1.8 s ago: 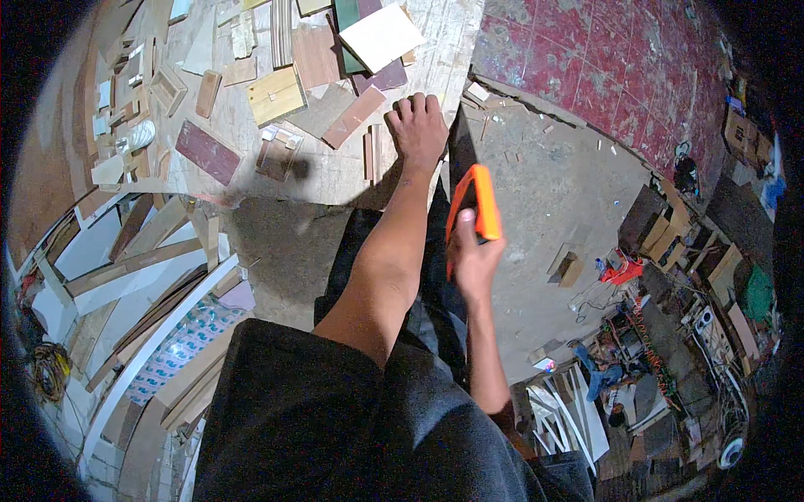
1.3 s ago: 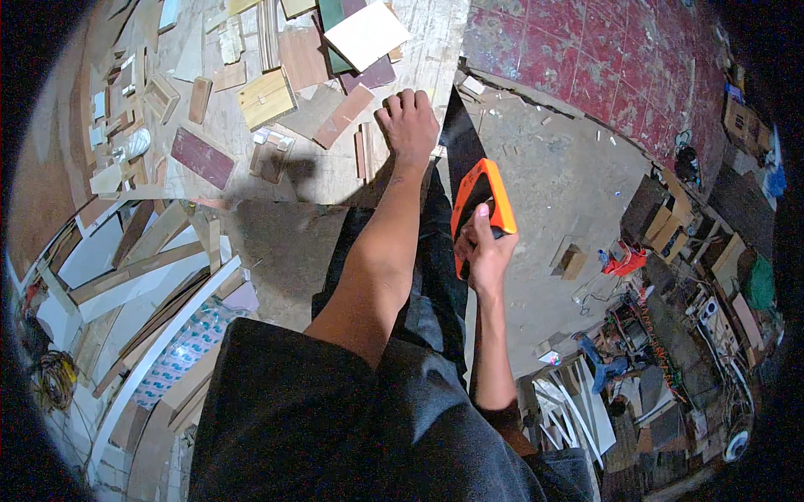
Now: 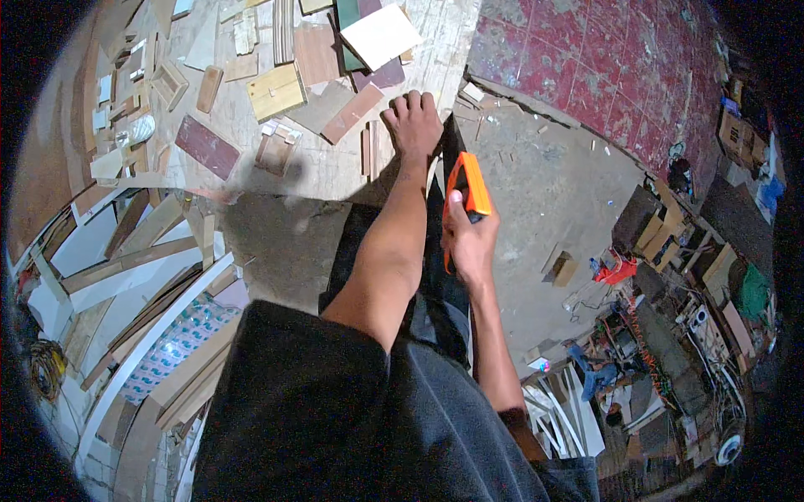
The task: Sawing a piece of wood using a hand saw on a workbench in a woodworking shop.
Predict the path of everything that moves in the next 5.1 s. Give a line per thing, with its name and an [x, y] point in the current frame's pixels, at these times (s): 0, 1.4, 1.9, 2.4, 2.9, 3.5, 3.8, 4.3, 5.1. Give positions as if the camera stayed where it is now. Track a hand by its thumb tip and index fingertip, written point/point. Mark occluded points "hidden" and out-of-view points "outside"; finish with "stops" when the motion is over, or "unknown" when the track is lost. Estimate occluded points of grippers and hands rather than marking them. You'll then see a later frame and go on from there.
hand saw with orange handle: [461, 169] [457, 181] [457, 171] [455, 171] [462, 178] [462, 164] [464, 169] [460, 188] [462, 160]
right hand: [454, 198]/[456, 195] [452, 211]/[455, 217] [453, 194]/[453, 208] [440, 200]/[444, 200] [451, 213]/[452, 215] [445, 190]/[447, 186] [455, 199]/[455, 210] [443, 223]/[446, 218] [443, 184]/[449, 188]

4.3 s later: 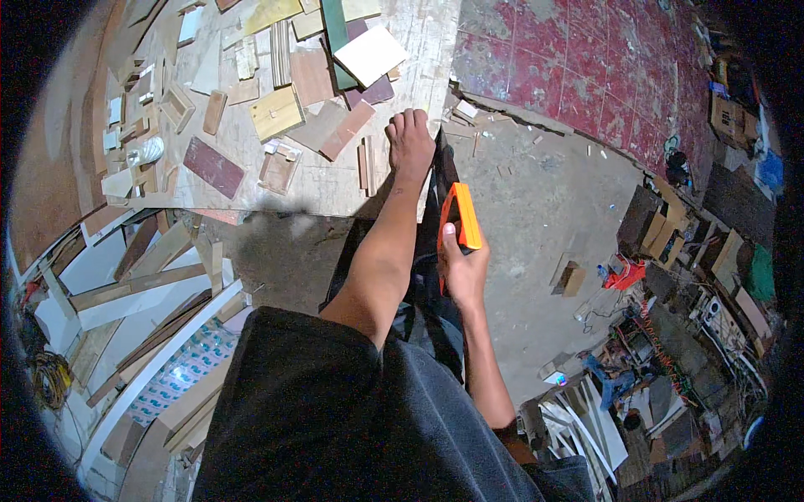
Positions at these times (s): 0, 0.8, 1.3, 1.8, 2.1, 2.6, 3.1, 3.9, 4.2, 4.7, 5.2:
hand saw with orange handle: [454, 191] [452, 162] [446, 188] [446, 178] [449, 172] [448, 176] [444, 211] [513, 211] [525, 165] [436, 122] [423, 117]
small pale wood strip: hidden hidden hidden hidden hidden hidden hidden [417, 157] [408, 172] [340, 227] [281, 206]
left hand: [423, 129]/[424, 118] [425, 130]/[423, 119] [423, 128]/[423, 120] [422, 127]/[424, 119] [421, 123]/[420, 116] [425, 125]/[422, 116] [425, 119]/[422, 111] [410, 144]/[404, 141] [412, 177]/[402, 166] [354, 234]/[331, 224] [285, 210]/[281, 197]
right hand: [439, 225]/[443, 222] [437, 190]/[444, 193] [437, 223]/[442, 228] [427, 210]/[435, 217] [427, 204]/[432, 208] [424, 213]/[430, 220] [429, 218]/[434, 225] [496, 221]/[498, 235] [494, 210]/[500, 218] [425, 200]/[425, 186] [407, 199]/[407, 182]

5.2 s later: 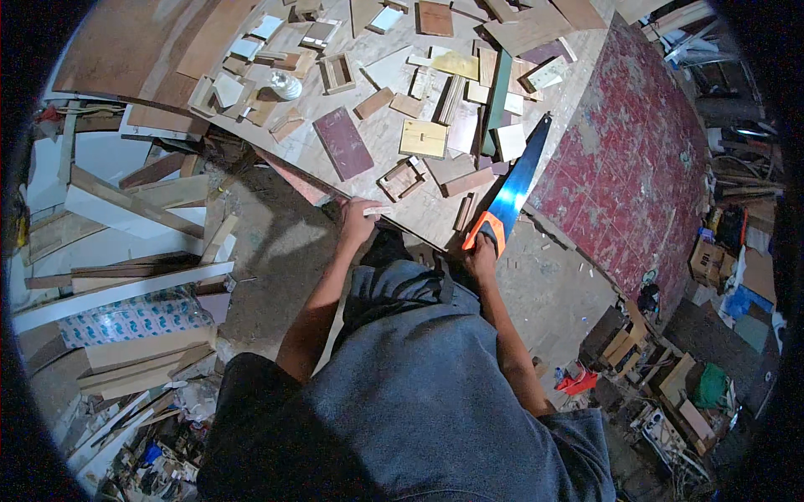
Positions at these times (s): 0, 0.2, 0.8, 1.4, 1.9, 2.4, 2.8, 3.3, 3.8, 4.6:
small pale wood strip: [374, 211] [376, 200] [381, 184] [380, 188] [382, 190] [379, 191] [381, 191] [385, 183] [386, 185] [388, 189]
left hand: [376, 216]/[378, 203] [374, 204]/[378, 192] [391, 191]/[382, 172] [388, 189]/[378, 180] [387, 190]/[376, 186] [387, 186]/[376, 186] [389, 185]/[377, 186] [392, 183]/[380, 181] [390, 185]/[380, 181] [393, 188]/[384, 193]
right hand: [469, 250]/[475, 237] [470, 254]/[479, 242] [466, 253]/[476, 239] [468, 249]/[481, 237] [487, 240]/[505, 235] [487, 247]/[490, 252] [494, 244]/[499, 247] [502, 238]/[508, 245] [501, 242]/[511, 245] [500, 246]/[505, 251]

